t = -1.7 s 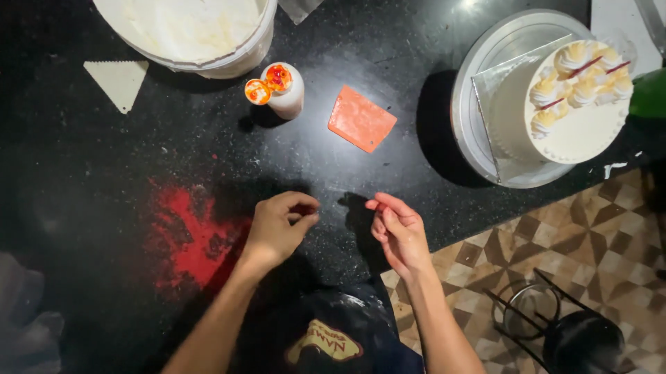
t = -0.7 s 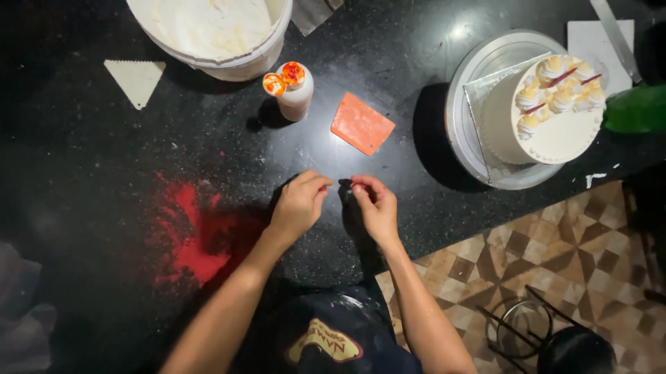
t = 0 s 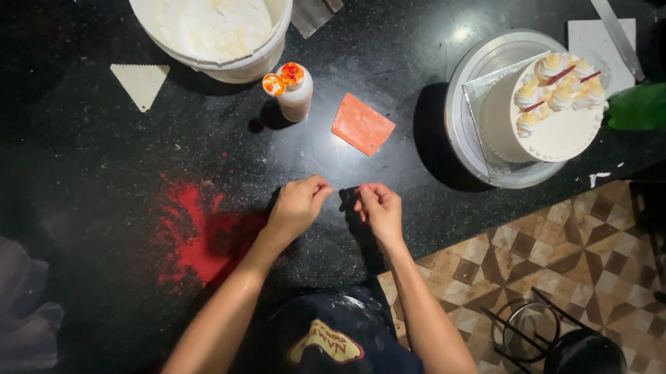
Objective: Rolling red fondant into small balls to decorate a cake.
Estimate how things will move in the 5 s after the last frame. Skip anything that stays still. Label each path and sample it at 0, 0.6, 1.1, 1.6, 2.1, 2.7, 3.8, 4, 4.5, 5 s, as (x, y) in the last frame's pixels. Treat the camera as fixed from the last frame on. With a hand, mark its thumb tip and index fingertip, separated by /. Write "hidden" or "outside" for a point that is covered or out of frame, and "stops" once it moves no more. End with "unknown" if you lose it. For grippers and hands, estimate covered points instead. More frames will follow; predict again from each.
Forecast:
left hand: (329, 187)/(326, 186) (336, 194)/(323, 188) (300, 250)/(295, 228) (313, 297)/(318, 281) (310, 305)/(313, 295) (301, 280)/(312, 264) (289, 277)/(297, 276) (290, 278)/(300, 269) (300, 285)/(309, 274) (297, 282)/(303, 274)
right hand: (363, 186)/(358, 192) (352, 186)/(358, 191) (368, 230)/(363, 223) (332, 272)/(323, 263) (324, 284)/(319, 271) (343, 273)/(331, 262) (365, 260)/(357, 261) (372, 259)/(361, 255) (379, 260)/(363, 263) (377, 264)/(362, 263)

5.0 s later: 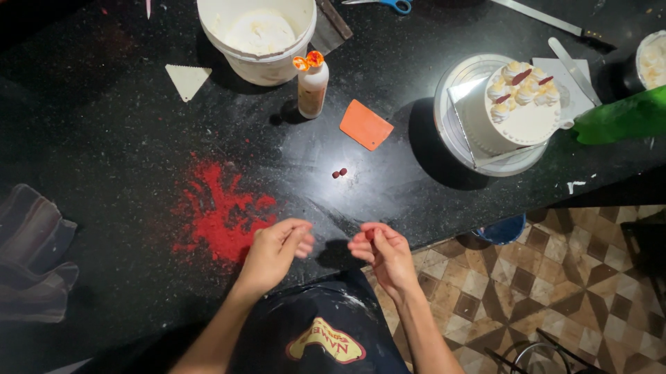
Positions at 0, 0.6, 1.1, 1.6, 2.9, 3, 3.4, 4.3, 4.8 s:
small red fondant ball: hidden hidden (356, 194) (341, 191) (341, 191) (341, 191) (344, 191) hidden hidden
left hand: (307, 231)/(311, 229) (313, 225)/(313, 225) (324, 198)/(330, 183) (330, 205)/(330, 190) (339, 202)/(341, 201) (336, 197)/(336, 196) (343, 193)/(345, 188) (337, 211)/(341, 202) (297, 231)/(298, 224)
right hand: (377, 228)/(364, 229) (383, 224)/(376, 238) (362, 196)/(358, 187) (363, 218)/(363, 211) (357, 210)/(353, 209) (360, 209)/(356, 203) (363, 205)/(359, 202) (358, 216)/(353, 218) (353, 222)/(346, 228)

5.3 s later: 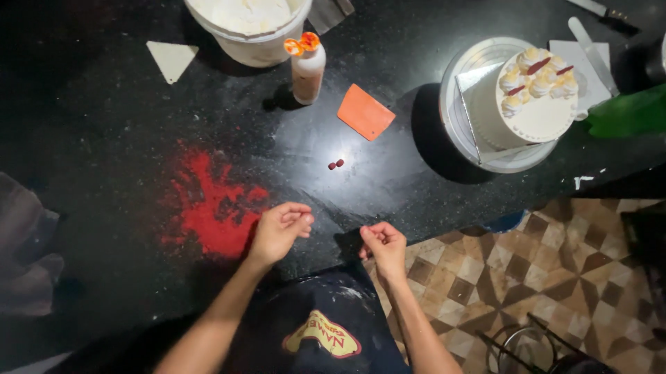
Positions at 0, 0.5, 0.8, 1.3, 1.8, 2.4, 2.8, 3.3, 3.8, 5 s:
left hand: (308, 218)/(309, 212) (334, 204)/(334, 203) (322, 186)/(315, 181) (325, 181)/(318, 171) (224, 180)/(227, 119) outside/(32, 111) outside outside/(37, 113) outside/(83, 153) (56, 276)/(141, 148)
right hand: (365, 228)/(363, 228) (403, 208)/(398, 210) (364, 194)/(360, 198) (346, 164)/(337, 171) (269, 197)/(256, 149) (198, 251)/(195, 172) (159, 259)/(142, 151) (149, 246)/(130, 165) (166, 278)/(124, 189) (199, 289)/(166, 210)

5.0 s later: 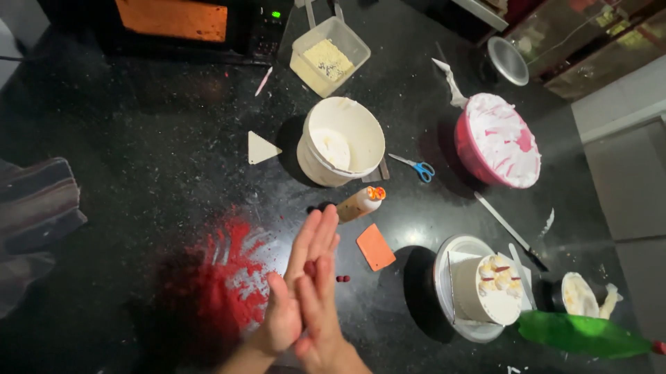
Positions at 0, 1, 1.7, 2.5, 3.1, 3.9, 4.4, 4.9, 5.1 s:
small red fondant ball: (339, 278) (339, 278) (339, 278) (339, 278) (339, 278) (339, 282) (326, 275) (313, 267) (313, 268)
small red fondant ball: hidden hidden hidden (397, 239) (392, 230) (387, 249) stops
left hand: (281, 283)/(322, 223) (309, 274)/(308, 269) (342, 265)/(341, 261) (345, 269)/(346, 264) (336, 270)/(342, 256) (342, 287)/(341, 277) (334, 284)/(330, 277) (323, 265)/(320, 251) (323, 224)/(334, 223)
right hand: (307, 334)/(308, 266) (302, 306)/(296, 299) (354, 288)/(353, 282) (360, 278)/(361, 275) (360, 279)/(361, 263) (347, 288)/(349, 275) (346, 294)/(342, 290) (337, 262)/(341, 253) (319, 289)/(323, 259)

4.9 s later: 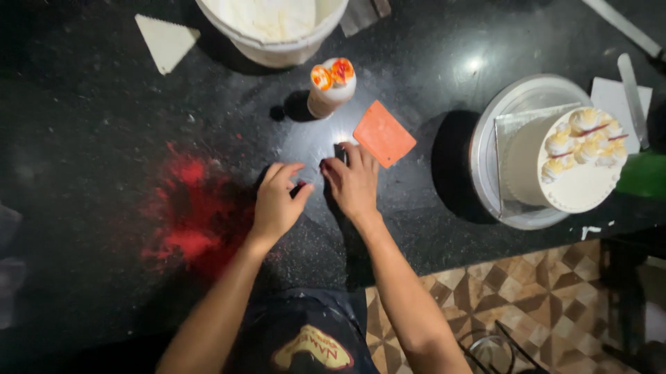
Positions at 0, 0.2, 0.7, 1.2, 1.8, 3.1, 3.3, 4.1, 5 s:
left hand: (307, 183)/(301, 166) (265, 149)/(297, 130) (294, 333)/(275, 227) (305, 264)/(308, 198) (270, 244)/(281, 174) (286, 230)/(307, 187) (288, 231)/(305, 187) (281, 215)/(310, 170) (280, 217)/(305, 166)
right hand: (326, 174)/(328, 163) (285, 241)/(281, 200) (325, 248)/(287, 201) (312, 278)/(301, 189) (327, 286)/(335, 197) (320, 271)/(352, 199) (335, 265)/(362, 191) (354, 258)/(357, 190) (371, 242)/(354, 187)

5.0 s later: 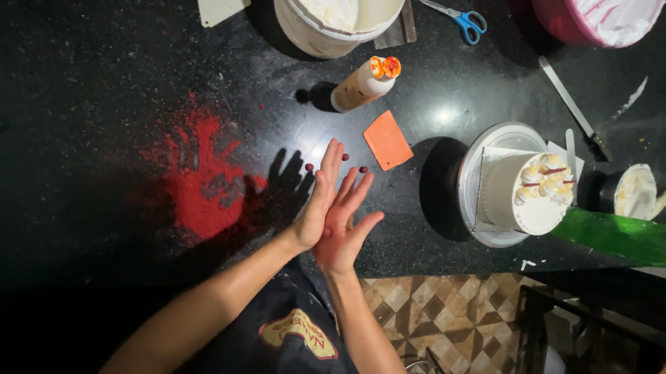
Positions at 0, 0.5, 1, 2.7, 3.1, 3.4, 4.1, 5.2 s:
small red fondant ball: (327, 232) hidden hidden (364, 178) (364, 178) (364, 178) hidden hidden
left hand: (315, 174)/(333, 141) (326, 182)/(336, 149) (318, 167)/(323, 137) (346, 214)/(345, 154) (320, 199)/(311, 147) (315, 211)/(319, 156) (315, 195)/(315, 147) (337, 195)/(333, 120)
right hand: (383, 216)/(368, 171) (382, 209)/(368, 170) (361, 202)/(330, 178) (343, 197)/(337, 160) (328, 192)/(308, 152) (314, 207)/(317, 159) (356, 211)/(364, 154) (396, 199)/(391, 147)

